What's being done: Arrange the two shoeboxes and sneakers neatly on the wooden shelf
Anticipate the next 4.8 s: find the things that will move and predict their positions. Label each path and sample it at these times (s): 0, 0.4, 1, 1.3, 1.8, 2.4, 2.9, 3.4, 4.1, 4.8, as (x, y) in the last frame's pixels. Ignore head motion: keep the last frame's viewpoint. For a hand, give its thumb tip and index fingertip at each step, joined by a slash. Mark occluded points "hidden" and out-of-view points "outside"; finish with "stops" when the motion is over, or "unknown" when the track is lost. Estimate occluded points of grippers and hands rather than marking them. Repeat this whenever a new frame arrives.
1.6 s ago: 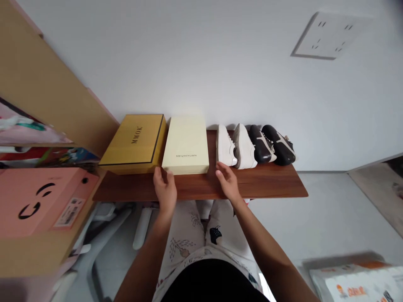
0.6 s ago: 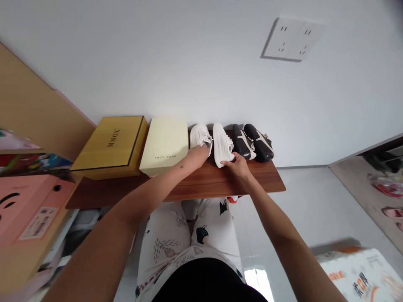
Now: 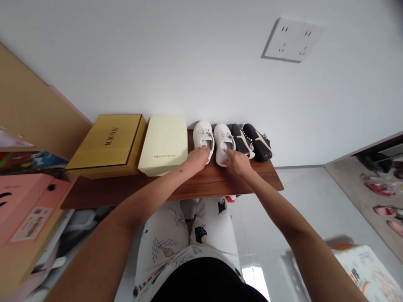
left hand: (206, 161)/(206, 155) (206, 161)/(205, 155) (203, 162)/(201, 156) (203, 160)/(202, 153) (245, 162)/(249, 157) (240, 157)/(244, 152) (244, 160)/(246, 154) (243, 159)/(245, 153) (247, 166)/(249, 153) (85, 158)/(97, 170)
right hand: (223, 162)/(226, 158) (220, 161)/(222, 158) (217, 161)/(219, 156) (218, 160)/(219, 155) (259, 150)/(268, 145) (258, 156)/(265, 152) (255, 157)/(260, 151) (252, 156)/(257, 150) (256, 149)/(258, 143) (182, 242)/(177, 236)

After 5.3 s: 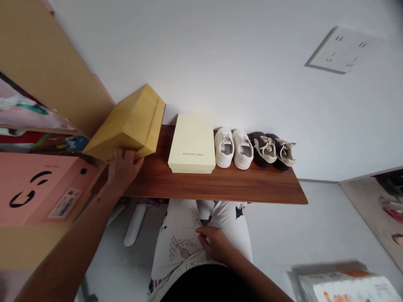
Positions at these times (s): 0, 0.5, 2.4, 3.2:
yellow MMOK shoebox: (128, 124) (146, 140) (144, 135) (145, 135)
left hand: (141, 158)/(135, 158) (156, 177)/(156, 173) (163, 155)/(156, 142) (212, 165)/(210, 151)
right hand: (200, 239)/(196, 234) (212, 162)/(216, 161) (194, 180)/(197, 164) (240, 161)/(250, 153)

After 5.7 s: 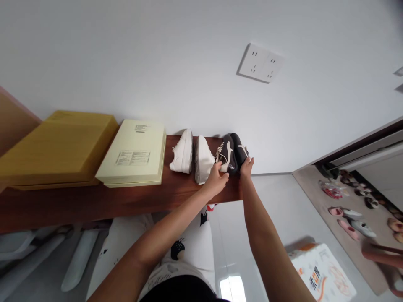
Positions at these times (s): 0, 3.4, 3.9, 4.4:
yellow MMOK shoebox: (58, 149) (31, 146) (41, 148) (51, 146)
right hand: (249, 158)/(252, 159) (69, 171)/(90, 163) (20, 160)/(60, 154) (46, 162)/(82, 148)

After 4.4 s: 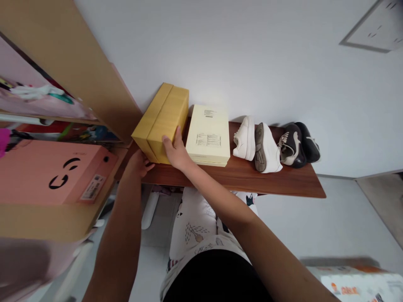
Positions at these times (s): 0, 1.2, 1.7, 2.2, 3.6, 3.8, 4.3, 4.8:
yellow MMOK shoebox: (162, 122) (155, 127) stops
cream shoebox: (208, 135) (208, 135) (208, 135) (208, 135) (210, 134) (204, 133) (213, 134) (217, 133)
left hand: (146, 148)/(150, 149) (122, 135)/(116, 134) (127, 138)/(123, 135) (129, 140)/(128, 139) (187, 155)/(188, 146) (192, 152)/(193, 143) (206, 156)/(205, 144) (199, 162)/(198, 152)
right hand: (166, 134)/(177, 126) (166, 159)/(174, 143) unknown

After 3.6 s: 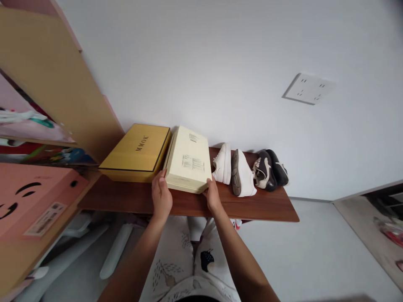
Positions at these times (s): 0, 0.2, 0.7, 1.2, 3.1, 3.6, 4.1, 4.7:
white sneaker: (222, 164) (222, 164) (222, 164) (222, 164) (222, 164) (222, 164) (224, 163) (224, 157)
left hand: (162, 179)/(166, 171) (167, 177)/(169, 168) (180, 181)/(181, 169) (174, 187)/(176, 176) unknown
right hand: (209, 180)/(207, 172) (205, 180)/(206, 173) (205, 169)/(204, 160) (203, 172)/(208, 159) (203, 174)/(198, 173) (244, 196)/(242, 191) (244, 192)/(248, 186) (244, 184)/(250, 179)

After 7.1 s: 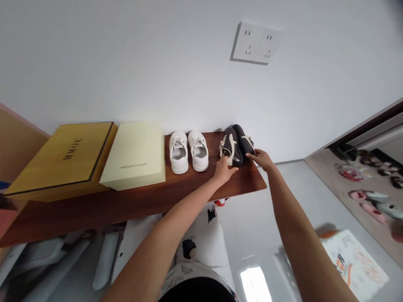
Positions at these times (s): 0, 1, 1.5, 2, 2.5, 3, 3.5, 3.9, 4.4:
cream shoebox: (135, 155) (135, 155) (135, 155) (135, 155) (135, 155) (136, 155) (125, 152) (137, 154) (136, 157)
black sneaker with beige laces: (230, 147) (219, 142) (218, 142) (219, 147) stops
black sneaker with beige laces: (245, 143) (237, 141) (235, 141) (235, 145) stops
left hand: (236, 170)/(228, 158) (227, 163)/(229, 158) (226, 162)/(228, 157) (219, 188)/(226, 182) (180, 237)/(184, 238) (130, 174)/(135, 181) (141, 176)/(131, 177) (147, 185)/(151, 185) (165, 187)/(167, 176)
right hand: (246, 154)/(252, 155) (237, 163)/(237, 154) (235, 161)/(236, 153) (224, 187)/(221, 176) (184, 239)/(182, 235) (172, 239)/(174, 237) (172, 238)/(169, 239) (188, 191)/(185, 187) (181, 160)/(183, 164)

